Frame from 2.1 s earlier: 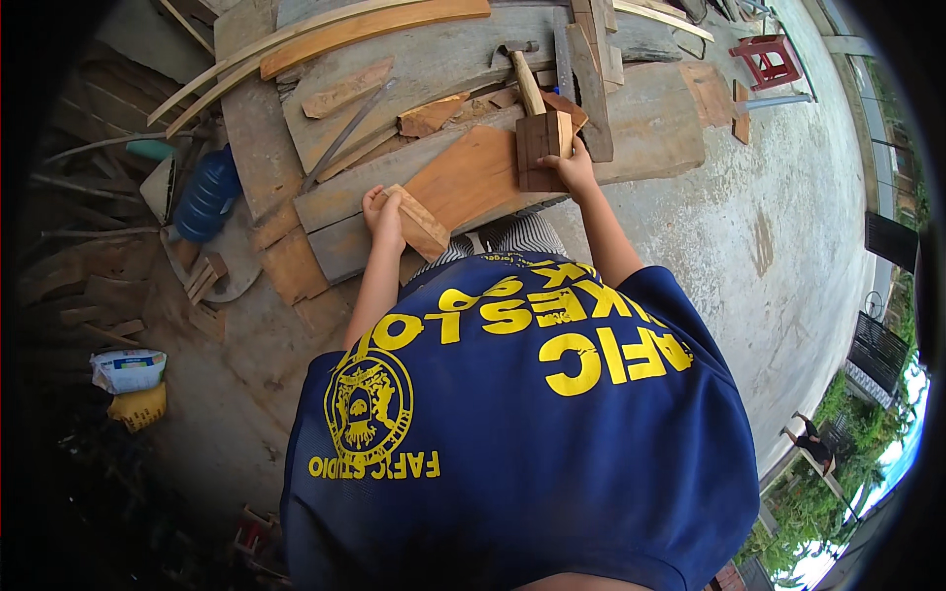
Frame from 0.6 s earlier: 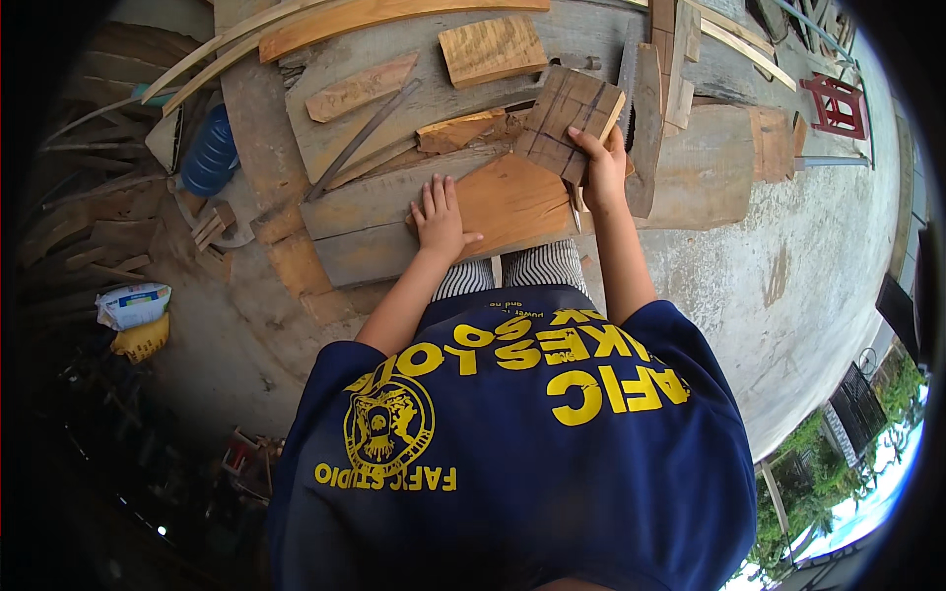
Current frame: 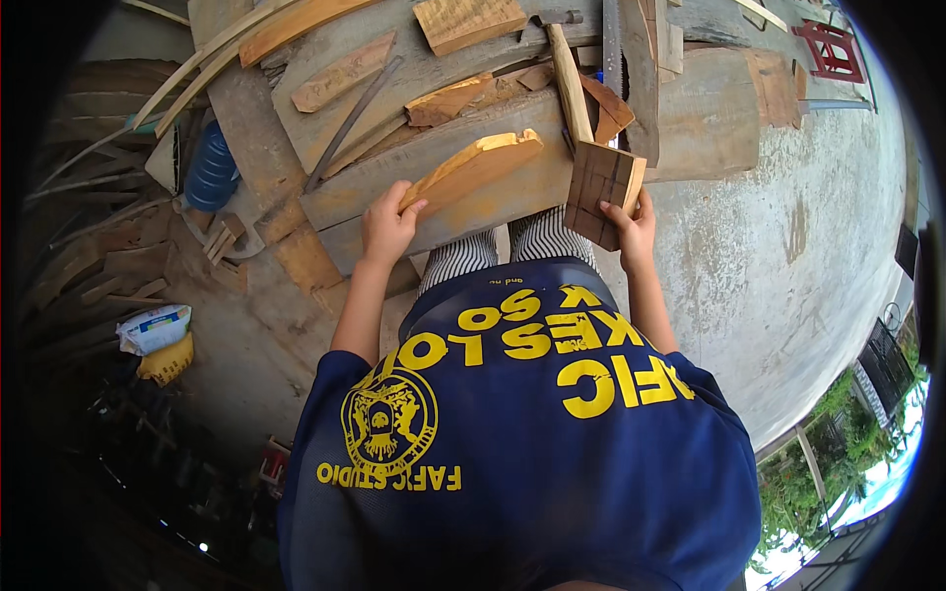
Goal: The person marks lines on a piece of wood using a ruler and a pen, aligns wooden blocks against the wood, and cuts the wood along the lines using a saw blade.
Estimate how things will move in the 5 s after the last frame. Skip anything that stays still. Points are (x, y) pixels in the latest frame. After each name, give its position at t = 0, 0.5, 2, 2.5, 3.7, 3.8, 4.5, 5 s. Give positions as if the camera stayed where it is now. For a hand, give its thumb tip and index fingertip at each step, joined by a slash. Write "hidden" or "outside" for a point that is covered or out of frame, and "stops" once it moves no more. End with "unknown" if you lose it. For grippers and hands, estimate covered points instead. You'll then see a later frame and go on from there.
large orange wooden board: (470, 170) (373, 202) (489, 236) (481, 179) (451, 183) (473, 180) stops
dark square block with marked lines: (603, 194) (484, 162) (471, 185) hidden hidden hidden hidden hidden
thin hacksaw blade: (352, 123) (352, 123) (352, 123) (352, 123) (352, 123) (352, 123) (466, 153) (552, 186)
left hand: (422, 201)/(412, 189) (355, 248)/(363, 243) (453, 250)/(450, 235) (466, 138)/(453, 126) (478, 144)/(461, 135) (483, 143)/(466, 132) stops
right hand: (604, 204)/(620, 180) (480, 175)/(495, 154) (564, 198)/(568, 179) (588, 168)/(595, 157) (489, 130)/(500, 93) (397, 138)/(379, 111) (324, 168)/(312, 167) (565, 235)/(569, 236)

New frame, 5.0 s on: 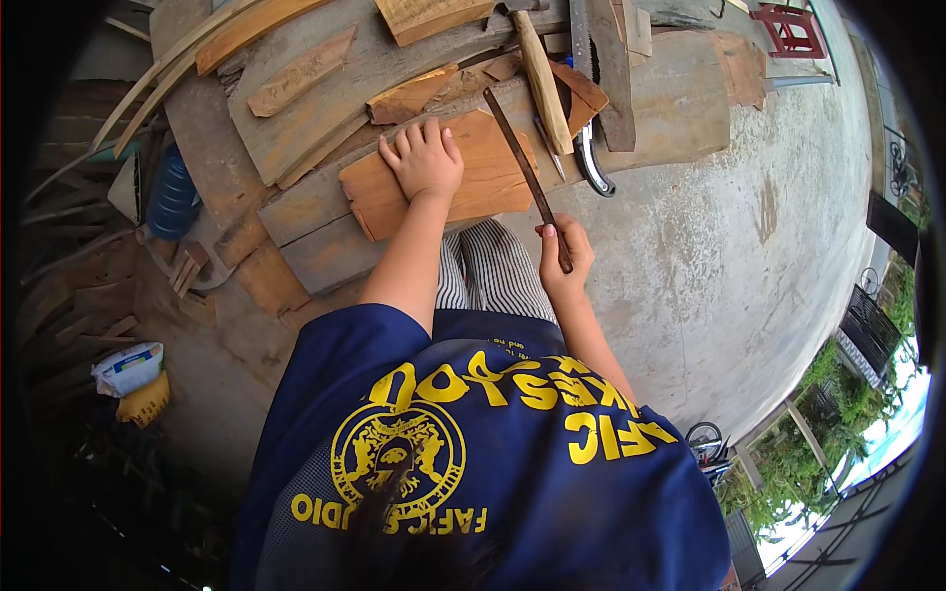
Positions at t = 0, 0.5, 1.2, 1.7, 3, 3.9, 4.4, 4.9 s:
thin hacksaw blade: (526, 174) (524, 187) (523, 128) (485, 131) (489, 119) (428, 93) (399, 44) (554, 1)
thick wood wedge with rough bark end: (411, 95) (411, 95) (411, 95) (411, 95) (411, 95) (411, 95) (411, 95) (472, 45)
right hand: (545, 225)/(549, 226) (550, 255)/(534, 226) (538, 208)/(540, 194) (517, 197)/(527, 198) (520, 187)/(524, 186) (491, 147)/(500, 145) (441, 76)/(439, 59) (521, 64)/(521, 71)

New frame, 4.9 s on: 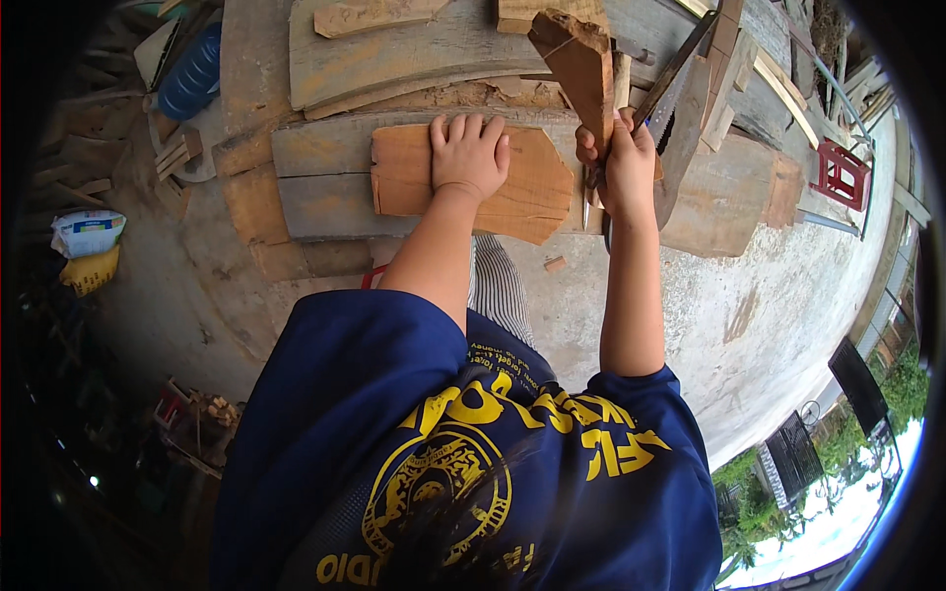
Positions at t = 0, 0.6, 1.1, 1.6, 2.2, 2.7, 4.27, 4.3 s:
thin hacksaw blade: (673, 71) (611, 187) (603, 195) (581, 94) (712, 143) (584, 77) (576, 98) (576, 99)
thick wood wedge with rough bark end: (579, 71) (549, 191) (552, 188) (479, 46) stops
thin reddish triangular wood offcut: (642, 160) (642, 160) (642, 160) (642, 160) (665, 153) (560, 120) (547, 118) (547, 119)
right hand: (610, 111)/(607, 117) (587, 226)/(567, 235) (570, 237)/(565, 231) (579, 111)/(583, 95) (676, 164)/(682, 160) (582, 114)/(589, 105) (559, 146)/(563, 144) (559, 146)/(562, 144)

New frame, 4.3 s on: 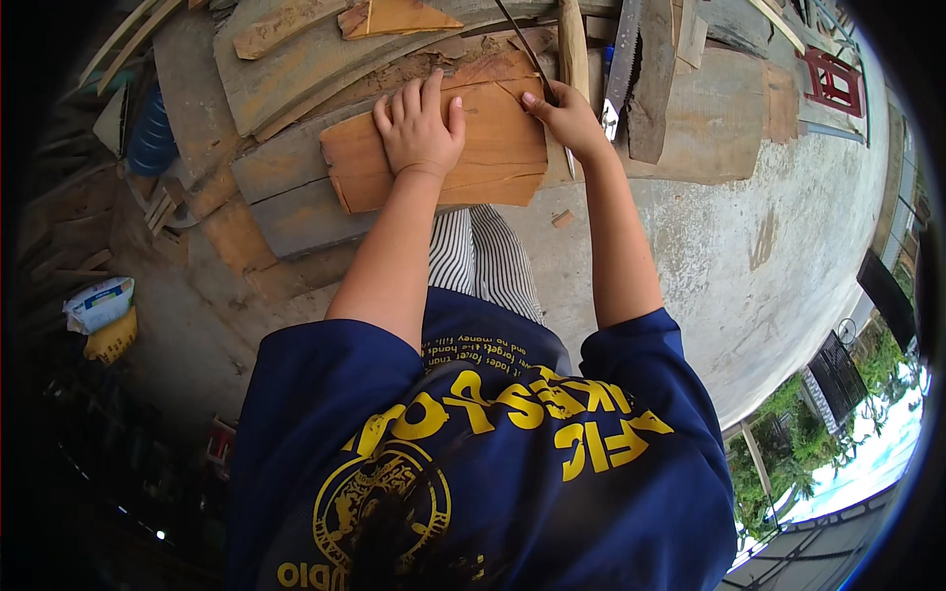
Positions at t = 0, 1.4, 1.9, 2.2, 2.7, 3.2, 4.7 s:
thin hacksaw blade: (525, 44) (512, 51) (502, 55) (502, 62) (554, 78) (544, 91) (534, 78)
thin reddish triangular wood offcut: (500, 72) (498, 71) (501, 70) (501, 69) (513, 75) (516, 84) (512, 74)
right hand: (519, 97)/(525, 95) (514, 100)/(528, 103) (514, 91)/(534, 107) (507, 103)/(532, 105) (542, 100)/(529, 106) (531, 98)/(528, 105) (529, 113)/(540, 123)

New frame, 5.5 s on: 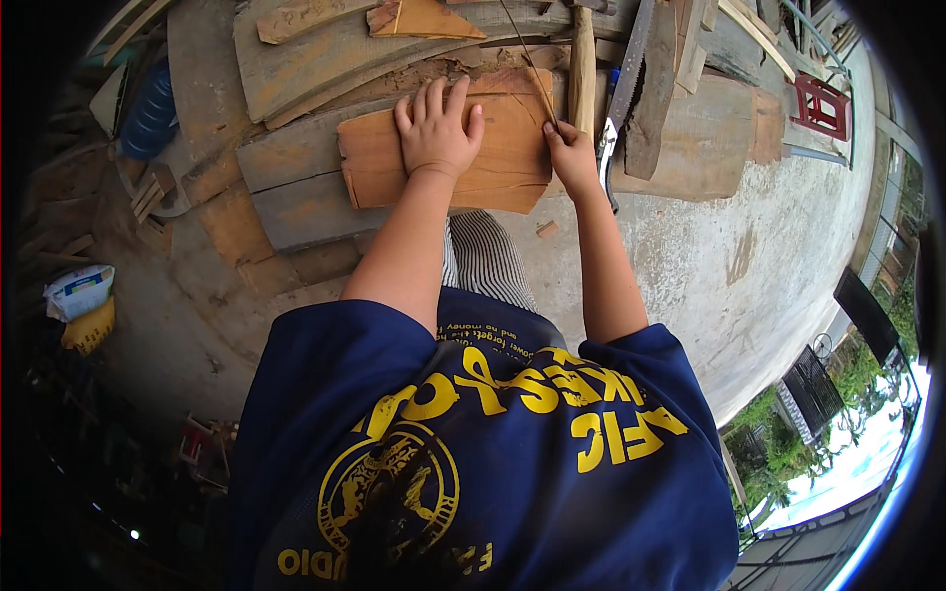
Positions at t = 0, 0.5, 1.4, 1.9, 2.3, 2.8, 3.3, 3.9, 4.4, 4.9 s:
thin hacksaw blade: (528, 59) (674, 157) (513, 112) (514, 113) (515, 112) (517, 114) (523, 110) (535, 129) (594, 144) (557, 147)
thin reddish triangular wood offcut: (520, 86) (643, 129) (633, 133) stops
left hand: (475, 109)/(463, 80) (473, 111)/(459, 89) (469, 108)/(454, 96) (473, 110)/(455, 97) (474, 111)/(458, 99) (474, 113)/(458, 98) (478, 115)/(462, 101) (485, 117)/(468, 107) (489, 115)/(471, 108) (481, 115)/(465, 103)
right hand: (545, 125)/(544, 139) (633, 169)/(614, 165) (524, 197)/(529, 190) (521, 202)/(527, 194) (522, 203)/(526, 189) (524, 203)/(530, 191) (543, 192)/(543, 188) (558, 207)/(558, 205) (585, 224)/(579, 222) (560, 226)/(553, 225)

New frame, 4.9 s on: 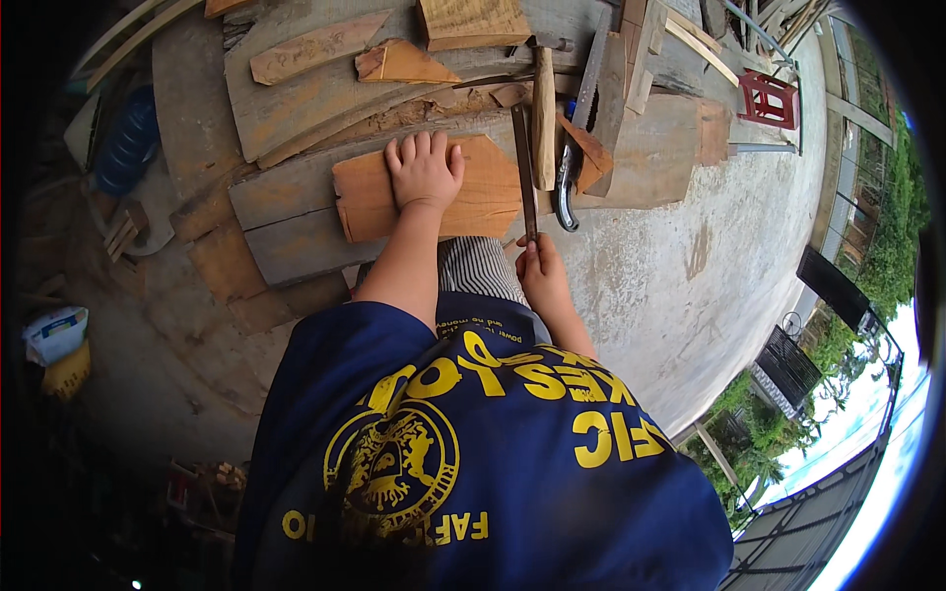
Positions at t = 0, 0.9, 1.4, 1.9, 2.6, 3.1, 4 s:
thin hacksaw blade: (525, 174) (428, 258) (448, 306) (463, 304) (519, 186) (489, 170) (496, 178)
left hand: (455, 149)/(440, 138) (483, 300)/(491, 285) (447, 317)/(438, 304) (406, 289)/(387, 281) (427, 141)/(412, 120) (435, 144)/(415, 130) (439, 148)/(420, 136)
right hand: (531, 244)/(525, 244) (494, 305)/(489, 304) (490, 329)/(489, 331) (523, 327)/(523, 330) (534, 258)/(532, 253) (504, 243)/(505, 239) (518, 249)/(516, 243)

